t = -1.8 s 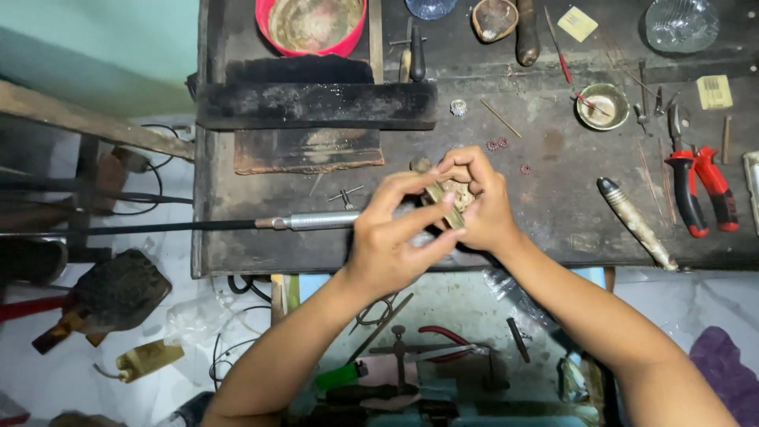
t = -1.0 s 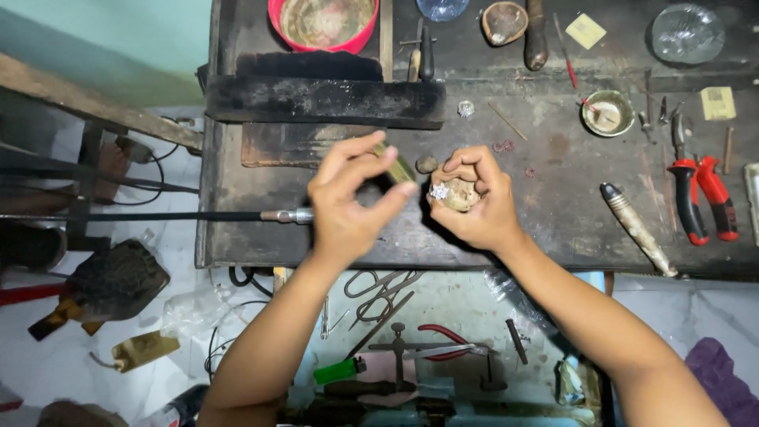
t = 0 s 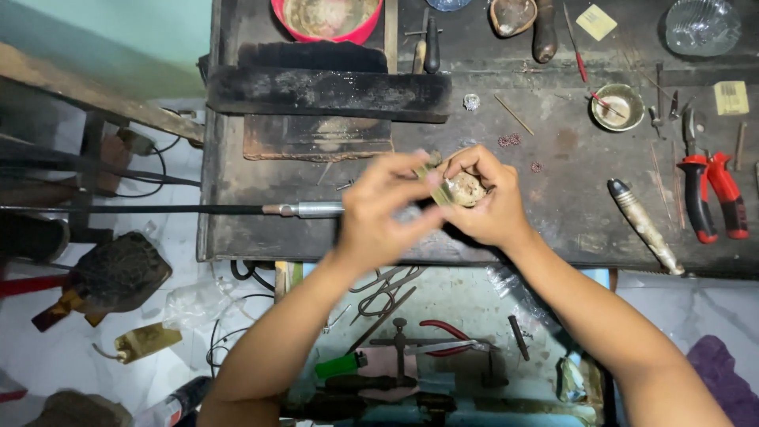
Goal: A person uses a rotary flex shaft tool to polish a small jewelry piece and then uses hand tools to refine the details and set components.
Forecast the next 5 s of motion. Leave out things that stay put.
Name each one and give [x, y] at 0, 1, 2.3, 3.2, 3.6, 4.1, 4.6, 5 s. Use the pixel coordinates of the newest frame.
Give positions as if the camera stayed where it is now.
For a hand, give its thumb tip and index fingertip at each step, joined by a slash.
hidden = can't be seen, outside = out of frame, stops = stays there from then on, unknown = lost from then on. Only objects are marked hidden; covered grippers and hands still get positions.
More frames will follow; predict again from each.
green rectangular polishing block: [434, 186] [446, 196] [443, 235] [447, 235] [444, 233] [439, 229] [438, 222] [406, 162]
silver ring with flower-shaped setting: hidden hidden [486, 260] [487, 257] [485, 254] [479, 242] [479, 220] [451, 175]
left hand: [446, 203]/[437, 177] [456, 209]/[447, 188] [483, 284]/[480, 255] [487, 284]/[480, 253] [485, 278]/[478, 249] [468, 272]/[444, 228] [475, 266]/[462, 232] [425, 179]/[410, 141]
right hand: [429, 191]/[453, 178] [426, 215]/[454, 178] [478, 274]/[485, 244] [479, 280]/[477, 242] [479, 274]/[477, 240] [472, 258]/[481, 221] [470, 230]/[489, 209] [450, 183]/[448, 164]

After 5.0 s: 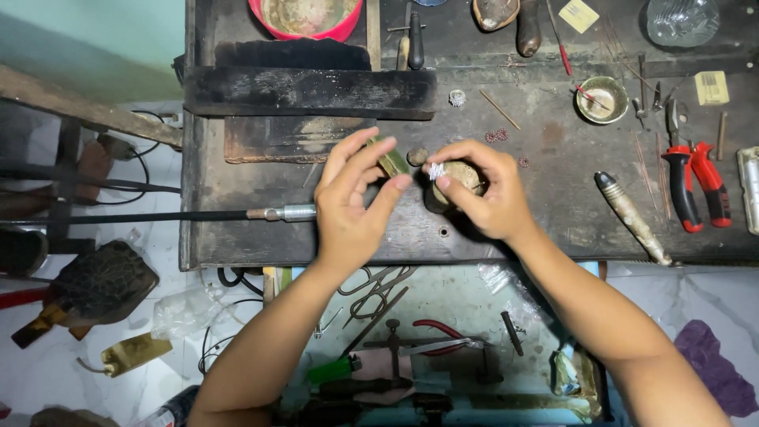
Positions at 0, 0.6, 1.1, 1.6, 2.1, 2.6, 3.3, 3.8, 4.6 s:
green rectangular polishing block: [390, 160] [416, 169] [422, 174] [428, 184] [424, 179] [410, 173] [435, 193] [434, 192] [439, 196]
left hand: [410, 176]/[393, 138] [436, 194]/[421, 177] [443, 198]/[429, 178] [452, 209]/[437, 192] [446, 205]/[433, 189] [434, 197]/[418, 177] [446, 207]/[433, 191] stops
right hand: [436, 180]/[433, 160] [420, 211]/[443, 170] [420, 209]/[442, 170] [421, 196]/[440, 170] [419, 209]/[444, 172] [422, 200]/[441, 173] [414, 215]/[441, 171] [415, 214]/[435, 171] [412, 219]/[434, 176]

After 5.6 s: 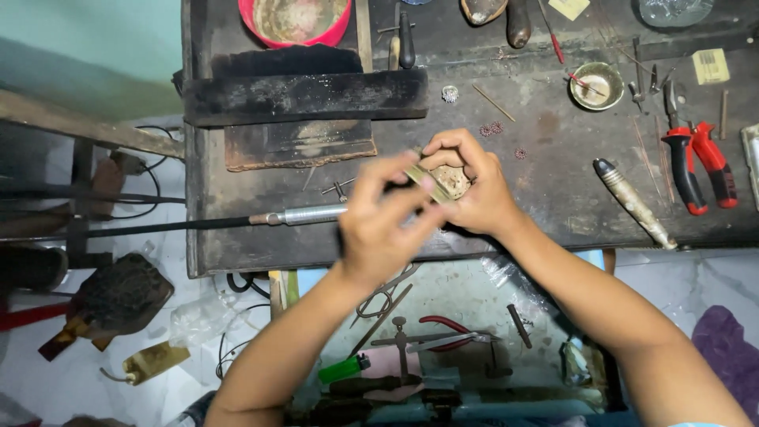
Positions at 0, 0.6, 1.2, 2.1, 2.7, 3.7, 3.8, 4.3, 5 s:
green rectangular polishing block: [428, 184] [426, 194] [397, 171] [435, 191] [402, 175] [391, 189] [402, 205] [407, 223] [406, 220]
silver ring with flower-shaped setting: hidden hidden [430, 182] [429, 182] [429, 183] [439, 211] [449, 229] [453, 251] [453, 248]
left hand: [450, 200]/[433, 185] [438, 207]/[423, 194] [425, 192]/[407, 179] [457, 212]/[444, 199] [425, 199]/[409, 166] [426, 215]/[429, 202] [433, 236]/[434, 221] [446, 260]/[442, 242] [442, 258]/[438, 237]
right hand: [409, 194]/[425, 153] [405, 222]/[424, 167] [409, 199]/[431, 174] [409, 208]/[428, 163] [411, 203]/[431, 173] [434, 218]/[448, 205] [442, 238]/[454, 223] [449, 265]/[461, 242] [452, 263]/[464, 240]

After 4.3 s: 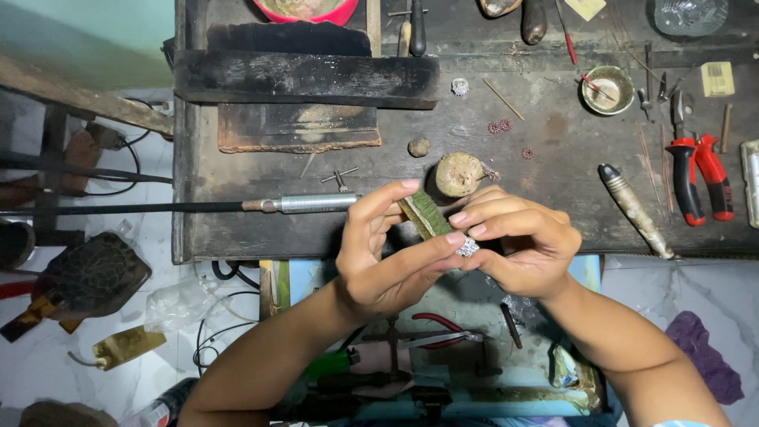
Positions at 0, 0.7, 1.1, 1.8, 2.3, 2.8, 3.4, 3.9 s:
green rectangular polishing block: [425, 215] [423, 210] [424, 208] [418, 198] [394, 174] [379, 140] [436, 181] [419, 168]
silver ring with flower-shaped setting: [467, 246] [466, 243] [467, 243] [461, 235] [465, 175] [436, 172] stops
left hand: [463, 254]/[461, 236] [459, 252]/[458, 231] [460, 252]/[457, 228] [456, 238]/[451, 214] [424, 201]/[382, 147] [406, 165]/[354, 112] [453, 199]/[423, 166] [446, 189]/[418, 154]
right hand: [462, 260]/[476, 237] [464, 258]/[478, 235] [462, 257]/[479, 237] [454, 251]/[474, 238] [448, 186]/[477, 158] [418, 183]/[445, 161] [418, 189]/[443, 165] [418, 194]/[445, 168]

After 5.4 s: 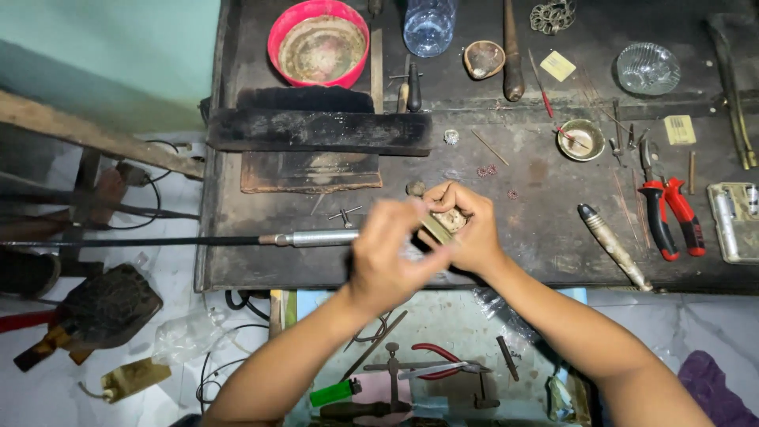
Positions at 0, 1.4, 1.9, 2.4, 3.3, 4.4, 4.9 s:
green rectangular polishing block: [434, 228] [456, 305] [461, 304] [461, 304] [461, 304] hidden hidden
silver ring with flower-shaped setting: hidden [480, 251] [462, 264] [457, 267] [461, 262] [485, 271] hidden
silver flex shaft handpiece: [323, 238] [323, 238] [323, 238] [323, 238] [332, 254] [421, 303] [414, 302]
T-shaped metal chuck key: [344, 213] [344, 213] [344, 213] [344, 213] [344, 213] [346, 208] [427, 282]
left hand: [450, 237]/[424, 211] [452, 294]/[452, 288] [447, 265]/[443, 259] [441, 265]/[441, 263] [340, 253]/[334, 233] [358, 223]/[348, 206] [416, 276]/[429, 272]
right hand: [410, 223]/[438, 217] [469, 270]/[494, 249] [454, 287]/[472, 257] [456, 293]/[469, 261] [469, 268]/[471, 255] [436, 264]/[426, 234] [428, 267]/[433, 246]

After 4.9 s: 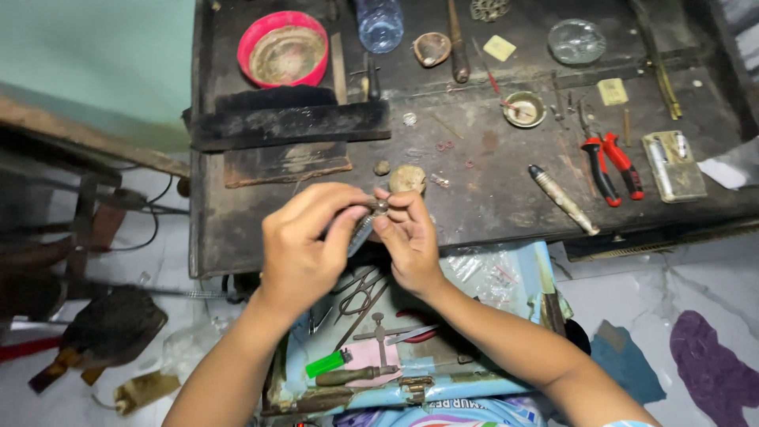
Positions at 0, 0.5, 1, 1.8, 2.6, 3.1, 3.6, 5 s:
silver flex shaft handpiece: [362, 230] [363, 234] [363, 234] [366, 228] [377, 242] [372, 242] [396, 226] [386, 224]
T-shaped metal chuck key: [368, 208] [366, 215] [360, 217] [357, 221] [355, 229] [375, 230] [387, 224] hidden
left hand: [359, 204]/[368, 199] [363, 213]/[370, 213] [359, 214]/[366, 210] [358, 219]/[359, 214] [367, 230]/[375, 278] [362, 221]/[368, 197] [382, 230]/[380, 219] [362, 222]/[374, 210]
right hand: [384, 217]/[388, 202] [381, 222]/[395, 217] [378, 223]/[391, 220] [373, 228]/[382, 222] [375, 234]/[370, 220] [380, 219]/[375, 198] [392, 224]/[386, 206] [392, 222]/[401, 209]

